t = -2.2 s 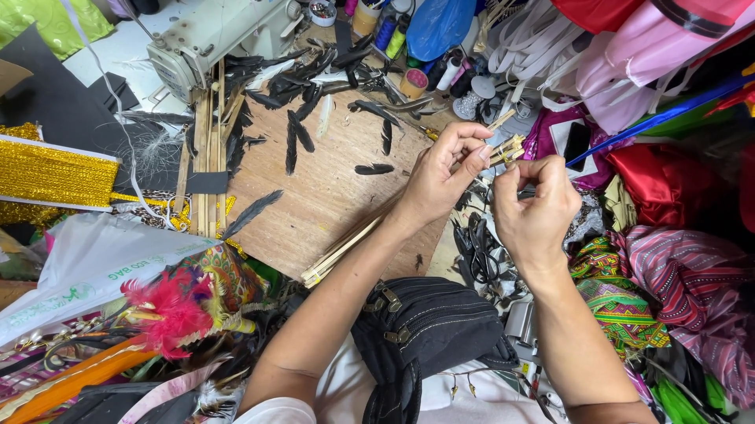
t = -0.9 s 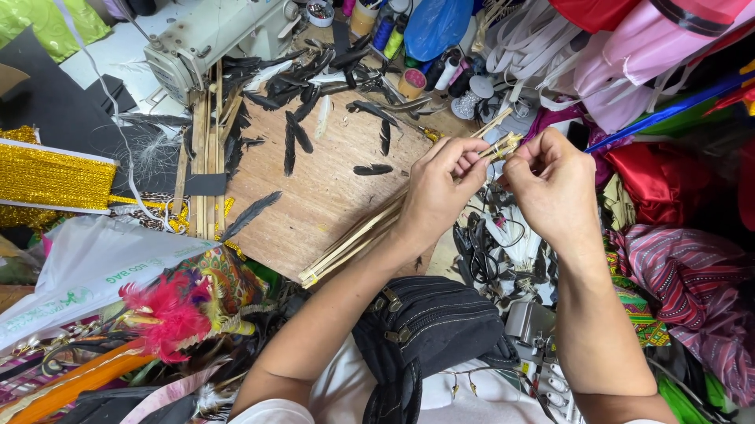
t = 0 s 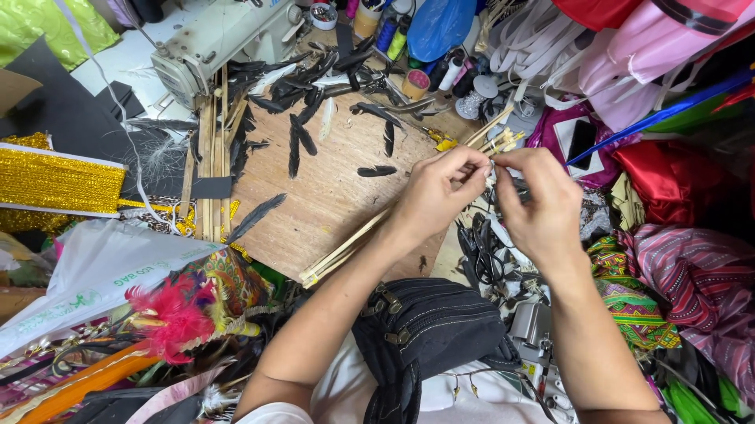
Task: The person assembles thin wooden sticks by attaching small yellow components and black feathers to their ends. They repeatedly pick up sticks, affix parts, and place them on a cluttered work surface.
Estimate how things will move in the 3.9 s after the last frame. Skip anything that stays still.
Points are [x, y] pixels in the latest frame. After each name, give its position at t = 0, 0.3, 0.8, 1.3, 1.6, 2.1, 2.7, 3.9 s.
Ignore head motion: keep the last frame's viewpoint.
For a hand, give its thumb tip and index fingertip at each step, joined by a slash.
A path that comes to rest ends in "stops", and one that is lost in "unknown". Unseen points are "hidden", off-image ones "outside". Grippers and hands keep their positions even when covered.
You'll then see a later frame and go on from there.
bundle of thin wooden sticks: [405, 204] [409, 203] [414, 203] [418, 205] [418, 208] [418, 210] stops
left hand: [485, 175]/[488, 172] [489, 180]/[495, 171] [476, 154]/[486, 155] [482, 157]/[488, 160] [477, 158]/[485, 162] [477, 157]/[483, 161] [480, 161]/[482, 163] [487, 166]/[490, 167]
right hand: [500, 169]/[493, 160] [496, 167]/[489, 161] [518, 166]/[518, 161] [504, 166]/[512, 151] [504, 171]/[505, 155] [502, 177]/[501, 164] [507, 182]/[496, 176] [511, 178]/[514, 169]

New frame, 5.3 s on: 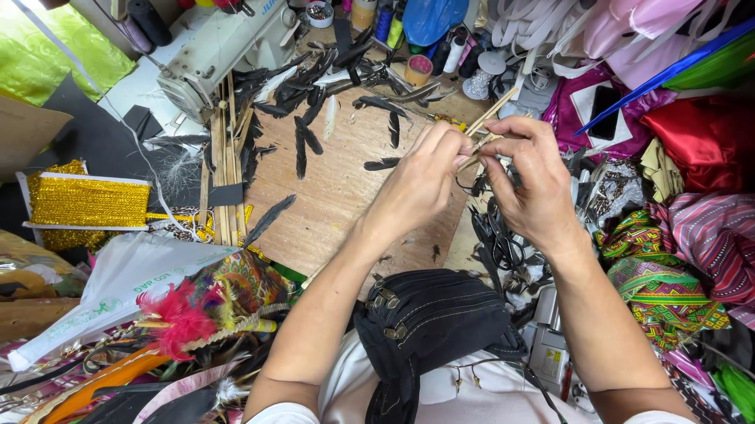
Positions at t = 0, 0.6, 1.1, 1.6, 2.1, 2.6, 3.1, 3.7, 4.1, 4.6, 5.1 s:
left hand: [462, 157]/[464, 158] [476, 165]/[474, 160] [472, 164]/[476, 130] [478, 158]/[482, 124] [484, 158]/[492, 123] [479, 154]/[486, 125] [484, 153]/[484, 138] [481, 153]/[482, 147] [486, 163]/[486, 158] stops
right hand: [487, 153]/[485, 147] [485, 153]/[480, 151] [501, 148]/[501, 157] [544, 150]/[544, 150] [513, 170]/[497, 173] [496, 167]/[492, 166] [494, 195]/[490, 193] [509, 157]/[508, 139] [503, 142]/[508, 131] [521, 146]/[525, 144] [524, 154]/[528, 157]

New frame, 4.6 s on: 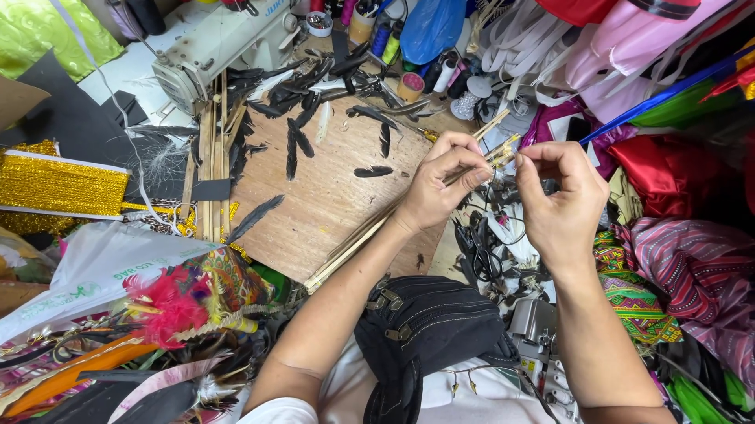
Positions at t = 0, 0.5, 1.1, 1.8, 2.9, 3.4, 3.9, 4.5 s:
left hand: [488, 170]/[489, 165] [488, 174]/[490, 169] [486, 172]/[487, 167] [482, 178]/[482, 171] [477, 174]/[480, 160] [488, 185]/[493, 175] stops
right hand: [522, 155]/[526, 154] [524, 163]/[527, 166] [513, 163]/[516, 168] [507, 170]/[510, 177] [504, 179]/[505, 185] [517, 175]/[519, 184] [508, 170]/[510, 179] [512, 171]/[510, 182]

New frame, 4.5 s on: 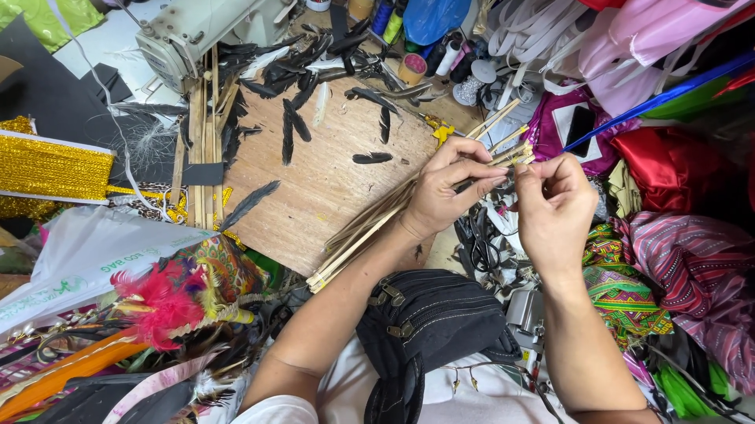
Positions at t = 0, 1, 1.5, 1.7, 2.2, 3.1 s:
left hand: [499, 177]/[502, 167] [499, 158]/[499, 150] [487, 154]/[485, 154] [485, 158]/[484, 158] [506, 175]/[497, 155] [493, 164]/[499, 135]
right hand: [527, 167]/[525, 177] [517, 165]/[517, 176] [517, 162]/[508, 166] [511, 172]/[508, 161] [527, 169]/[524, 167] [572, 171]/[568, 175]

